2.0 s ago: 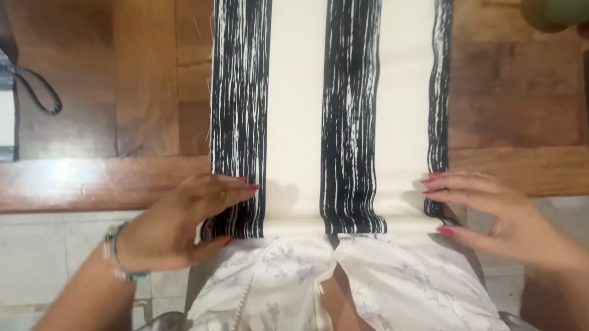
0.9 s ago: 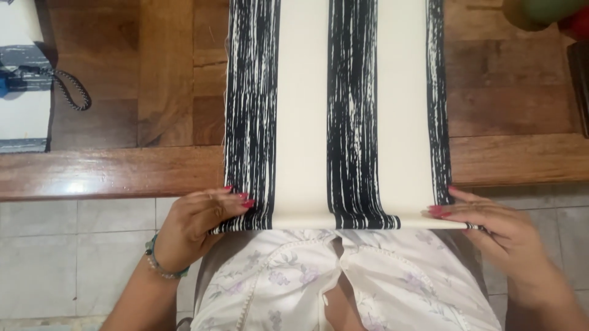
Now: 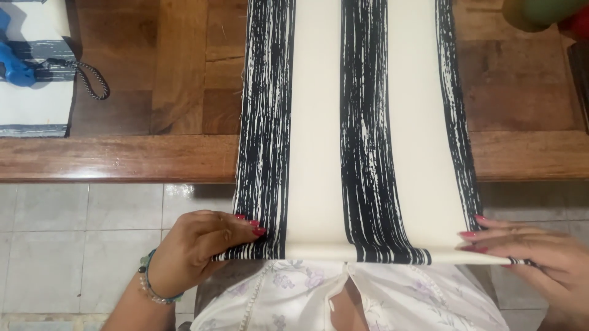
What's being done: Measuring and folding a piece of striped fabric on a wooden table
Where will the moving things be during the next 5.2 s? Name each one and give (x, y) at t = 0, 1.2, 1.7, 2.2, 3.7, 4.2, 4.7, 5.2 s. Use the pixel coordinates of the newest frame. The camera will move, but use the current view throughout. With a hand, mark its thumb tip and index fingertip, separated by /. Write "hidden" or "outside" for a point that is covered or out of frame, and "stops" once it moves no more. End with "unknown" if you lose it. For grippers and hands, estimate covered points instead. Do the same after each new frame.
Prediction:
black-and-cream striped fabric strip: (354, 129) (343, 115) (339, 57) (340, 27) (344, 9) (347, 2) (343, 43) (343, 48)
left hand: (242, 247)/(256, 231) (239, 228)/(249, 208) (225, 116)/(229, 133) (246, 13)/(247, 27) outside outside (262, 19)/outside (247, 136)/(239, 101)
right hand: (507, 258)/(473, 252) (508, 243)/(476, 234) (513, 124)/(507, 120) (441, 12)/(444, 3) outside outside (434, 13)/outside (450, 134)/(454, 113)

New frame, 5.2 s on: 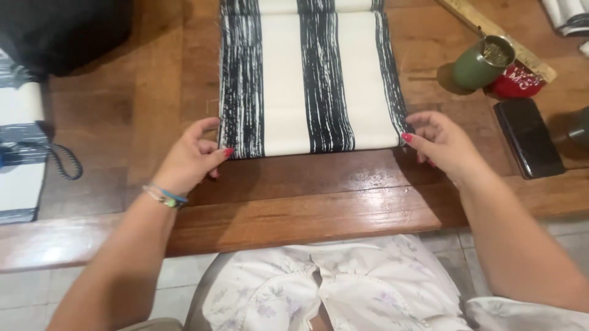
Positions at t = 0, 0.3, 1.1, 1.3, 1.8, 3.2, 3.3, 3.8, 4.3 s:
black-and-cream striped fabric strip: (308, 69) (304, 57) (303, 44) (303, 46) (309, 49) (300, 80) (302, 83) (296, 64) (308, 41)
left hand: (227, 152)/(218, 121) (226, 154)/(216, 122) (224, 161)/(218, 131) (223, 157)/(219, 126) (231, 53)/(236, 39) (218, 52)/(221, 50) (217, 57)/(221, 52) (220, 44)/(226, 22) (224, 45)/(230, 23)
right hand: (408, 137)/(409, 119) (406, 136)/(401, 124) (406, 138)/(403, 124) (403, 124)/(399, 107) (381, 19)/(391, 12) (225, 152)/(229, 157) (223, 157)/(228, 160) (312, 51)/(309, 44) (382, 10)/(386, 8)

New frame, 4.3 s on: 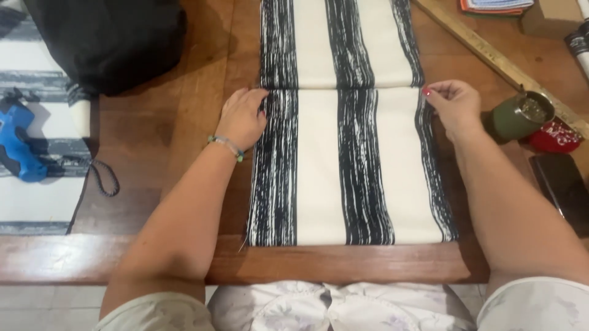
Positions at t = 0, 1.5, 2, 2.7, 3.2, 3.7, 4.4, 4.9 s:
black-and-cream striped fabric strip: (345, 115) (341, 129) (351, 172) (346, 168) (344, 145) (340, 131) (340, 110) (344, 125)
left hand: (260, 114)/(267, 93) (256, 125)/(247, 107) (266, 255)/(267, 223) (262, 226)/(280, 212) (262, 239)/(278, 221) (263, 94)/(264, 92) (269, 87)/(260, 85) (269, 93)/(258, 88)
right hand: (424, 90)/(429, 89) (425, 134)/(432, 122) (450, 252)/(448, 224) (447, 232)/(417, 215) (460, 249)/(419, 227) (431, 105)/(424, 102) (417, 99)/(424, 89) (410, 97)/(420, 97)

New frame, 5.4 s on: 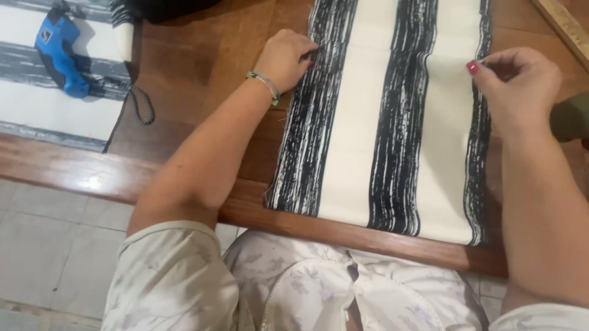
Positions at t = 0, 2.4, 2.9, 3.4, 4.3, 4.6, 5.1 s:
black-and-cream striped fabric strip: (391, 101) (361, 151) (372, 143) (383, 143) (377, 136) (375, 145) (380, 146)
right hand: (468, 69)/(479, 70) (280, 219)/(282, 216) (281, 225)/(281, 220) (288, 232)/(280, 223) (456, 255)/(454, 234) (454, 244)/(457, 235) (455, 228)/(461, 230)

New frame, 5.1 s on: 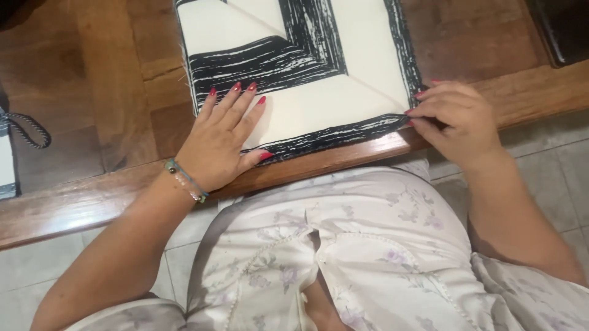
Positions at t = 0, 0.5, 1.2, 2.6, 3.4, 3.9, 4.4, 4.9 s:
black-and-cream striped fabric strip: (299, 64) (293, 58) (289, 45) (304, 67) (293, 70) (287, 52) (265, 16) (276, 1)
left hand: (269, 153)/(264, 101) (264, 154)/(263, 102) (256, 144)/(251, 96) (209, 79)/(189, 57) (206, 137)/(178, 108) (212, 129)/(191, 96) (227, 85)/(205, 50) (264, 134)/(244, 80)
right hand: (408, 117)/(413, 115) (420, 122)/(421, 118) (420, 127)/(421, 125) (430, 125)/(433, 120) (415, 121)/(421, 116) (370, 152)/(371, 125) (260, 117)/(237, 63) outside

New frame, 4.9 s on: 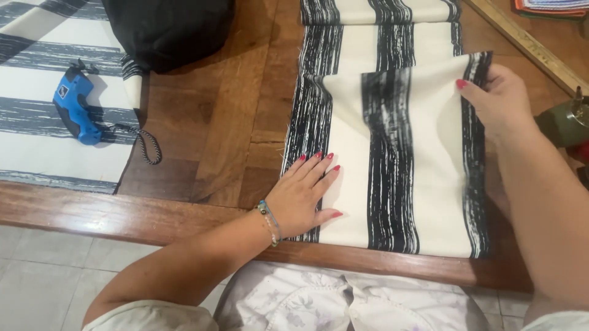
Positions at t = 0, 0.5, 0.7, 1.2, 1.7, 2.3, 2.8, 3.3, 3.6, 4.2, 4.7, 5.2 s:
black-and-cream striped fabric strip: (387, 124) (372, 122) (372, 114) (373, 114) (375, 121) (377, 163) (378, 175) (382, 170) (378, 154) (379, 132) (377, 115) (377, 117)
left hand: (340, 215)/(339, 168) (332, 124)/(331, 107) (313, 71)/(307, 71) (312, 71)/(303, 72) (310, 65)/(303, 67) (303, 155)/(291, 121) (287, 217)/(278, 187) (287, 218)/(284, 195) (285, 221)/(282, 196) (294, 178)/(293, 156) (308, 95)/(313, 84) (307, 94)/(308, 80)
right hand: (456, 90)/(466, 79) (450, 95)/(468, 80) (461, 88)/(468, 79) (465, 87)/(473, 75) (457, 86)/(468, 79) (473, 186)/(480, 155) (475, 244)/(481, 221) (479, 246)/(476, 227) (473, 249)/(471, 229) (481, 208)/(477, 189) (451, 93)/(453, 80) (455, 93)/(468, 86)

